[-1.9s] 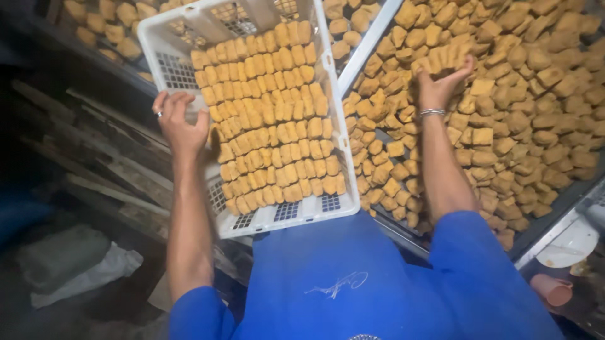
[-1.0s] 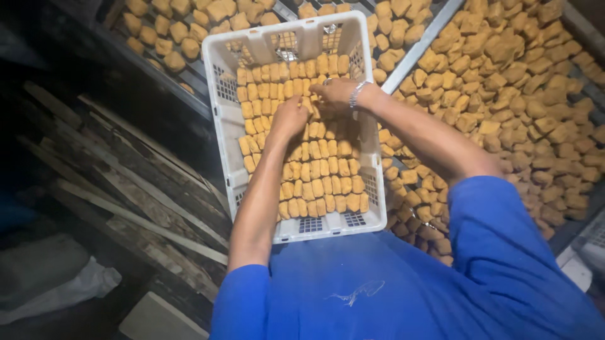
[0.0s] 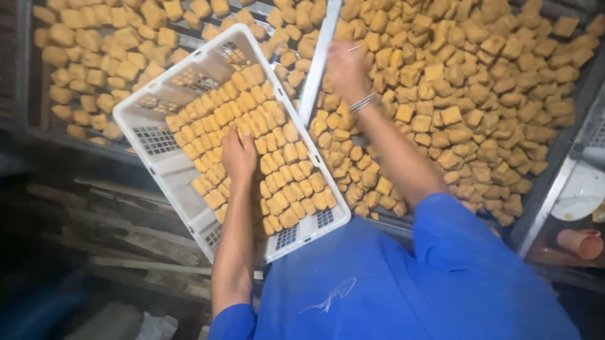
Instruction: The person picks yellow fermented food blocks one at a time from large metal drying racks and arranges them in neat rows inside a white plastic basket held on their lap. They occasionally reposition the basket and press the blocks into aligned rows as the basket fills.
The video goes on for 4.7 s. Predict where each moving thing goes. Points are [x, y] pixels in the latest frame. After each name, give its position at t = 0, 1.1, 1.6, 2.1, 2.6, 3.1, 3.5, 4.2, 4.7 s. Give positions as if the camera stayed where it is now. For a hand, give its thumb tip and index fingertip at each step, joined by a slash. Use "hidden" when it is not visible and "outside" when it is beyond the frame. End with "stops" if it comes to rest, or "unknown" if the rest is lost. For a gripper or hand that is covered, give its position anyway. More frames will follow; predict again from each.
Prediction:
handful of yellow food blocks: hidden [375, 77] [391, 75] [375, 84] [346, 74] [351, 77] [380, 84] [365, 84] [377, 109]
left hand: [247, 134]/[234, 125] [244, 140]/[229, 130] [243, 142]/[228, 131] [244, 141]/[228, 131] [245, 141]/[229, 130] [246, 140]/[229, 130] [246, 139]/[230, 128] [247, 139]/[231, 128] [242, 133]/[221, 122]
right hand: [331, 64]/[330, 53] [389, 86]/[388, 79] [391, 87]/[394, 72] [369, 89]/[380, 75] [343, 88]/[345, 69] [348, 94]/[347, 73] [368, 100]/[383, 74] [355, 100]/[366, 69] [362, 126]/[398, 99]

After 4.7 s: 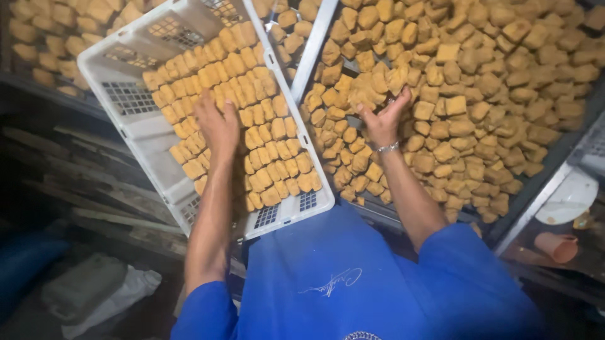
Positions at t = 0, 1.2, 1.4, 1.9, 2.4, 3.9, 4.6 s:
handful of yellow food blocks: [378, 88] [387, 178] [390, 173] [427, 83] [429, 75] [198, 111] [193, 111]
left hand: [227, 98]/[204, 84] [375, 171]/[375, 153] [379, 163]/[379, 150] [299, 150]/[302, 128] [195, 183]/[194, 172] [197, 122]/[195, 110] [178, 112]/[178, 109]
right hand: [360, 105]/[402, 79] [367, 194]/[400, 180] [365, 189]/[397, 172] [404, 88]/[447, 74] [411, 81]/[457, 71] [202, 123]/[205, 111] [336, 10]/outside

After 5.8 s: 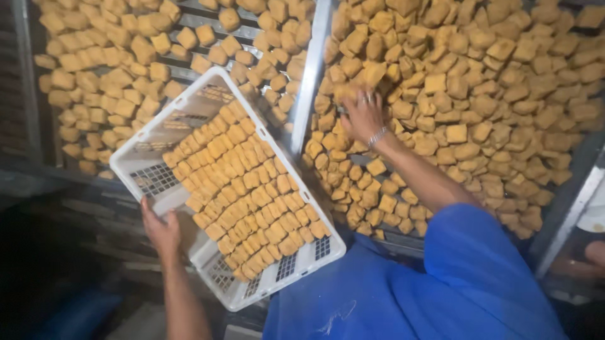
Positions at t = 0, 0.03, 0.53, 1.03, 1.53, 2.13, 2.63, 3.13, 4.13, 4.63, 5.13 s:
handful of yellow food blocks: [350, 93] [352, 100] [344, 18] [364, 16] [383, 13] [345, 119] [398, 135] [351, 128] [359, 144] [380, 162] [385, 159]
left hand: [172, 209]/[143, 196] [172, 209]/[143, 196] [172, 211]/[146, 198] [173, 206]/[145, 193] [171, 200]/[144, 185] [172, 189]/[146, 174] [171, 196]/[147, 182] [171, 201]/[147, 187] stops
right hand: [342, 111]/[341, 94] [346, 122]/[342, 104] [331, 41]/[336, 18] [337, 120]/[334, 121] [373, 28]/[372, 15] [338, 128]/[340, 115] [393, 134]/[408, 122] [348, 141]/[352, 132] [348, 154]/[355, 143] [366, 168]/[380, 154] [375, 164]/[385, 152]

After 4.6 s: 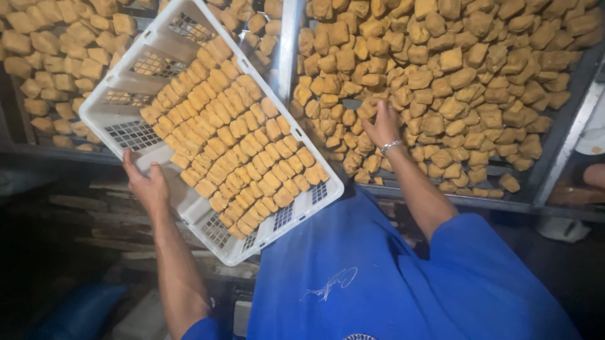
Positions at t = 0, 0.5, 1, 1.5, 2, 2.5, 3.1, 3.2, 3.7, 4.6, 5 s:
handful of yellow food blocks: [372, 106] [377, 101] [373, 105] [374, 87] [388, 100] [367, 93] [372, 101] [372, 100] [343, 50] [334, 14] [329, 23]
left hand: [153, 164]/[126, 149] [152, 165]/[126, 148] [154, 165]/[127, 150] [153, 166]/[126, 150] [152, 166]/[126, 149] [152, 166]/[127, 150] [153, 165]/[126, 150] [153, 164]/[127, 149] [155, 164]/[128, 149] [158, 167]/[132, 150] [164, 165]/[139, 150]
right hand: [358, 114]/[372, 96] [367, 107]/[377, 94] [367, 107]/[380, 91] [368, 97]/[377, 78] [378, 104]/[396, 87] [358, 104]/[367, 81] [364, 117]/[367, 91] [364, 114]/[370, 87] [335, 63]/[345, 35] [336, 41]/[326, 13] [341, 46]/[322, 28]

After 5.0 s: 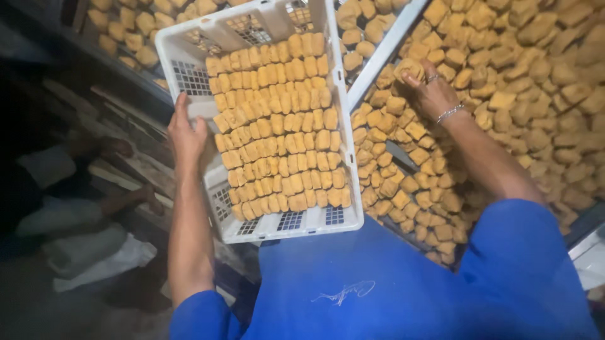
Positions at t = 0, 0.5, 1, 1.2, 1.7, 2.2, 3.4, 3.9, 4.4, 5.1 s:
handful of yellow food blocks: [409, 71] outside [297, 57] [301, 58] [313, 66] [300, 77] [308, 79] stops
handful of yellow food blocks: hidden hidden hidden hidden hidden hidden [449, 87] [438, 99] [439, 123] [429, 89]
left hand: [198, 118]/[183, 94] [209, 107]/[191, 82] [275, 61]/[281, 55] [276, 65]/[276, 55] [312, 76]/[300, 63] [297, 81]/[298, 80] [289, 94]/[269, 69] [287, 94]/[267, 70] [289, 92]/[268, 67] [295, 92]/[273, 68]
right hand: [408, 95]/[401, 71] [359, 42]/outside [316, 75]/[298, 60] [327, 63]/[324, 57] [340, 78]/[335, 65] [304, 89]/[308, 83] [433, 91]/[457, 75] [424, 109]/[439, 93] [421, 123]/[455, 112] [410, 85]/[462, 71]

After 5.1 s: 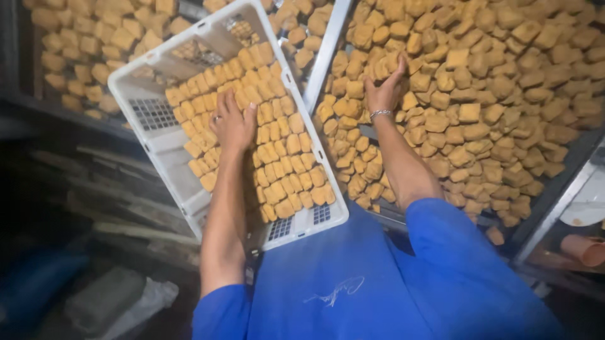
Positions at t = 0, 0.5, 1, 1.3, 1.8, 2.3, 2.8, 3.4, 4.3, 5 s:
handful of yellow food blocks: [385, 66] [394, 67] [358, 72] [377, 62] [171, 85] [200, 95] [204, 99] hidden hidden hidden
handful of yellow food blocks: hidden hidden hidden hidden hidden hidden hidden [382, 112] [390, 112] [441, 99]
left hand: [255, 102]/[229, 84] [258, 99]/[230, 79] [229, 100]/[216, 83] [222, 103]/[211, 84] [130, 81]/[128, 68] [175, 75]/[190, 86] [203, 101]/[197, 100] [167, 110]/[135, 97] [148, 132]/[124, 124] [147, 134]/[123, 125]
right hand: [366, 66]/[411, 40] [373, 77]/[417, 48] [346, 87]/[370, 50] [360, 68]/[401, 34] [199, 95]/[164, 86] [215, 110]/[202, 102] [241, 62]/[233, 47] [378, 116]/[373, 110] [388, 108]/[396, 104] [450, 97]/[447, 90]

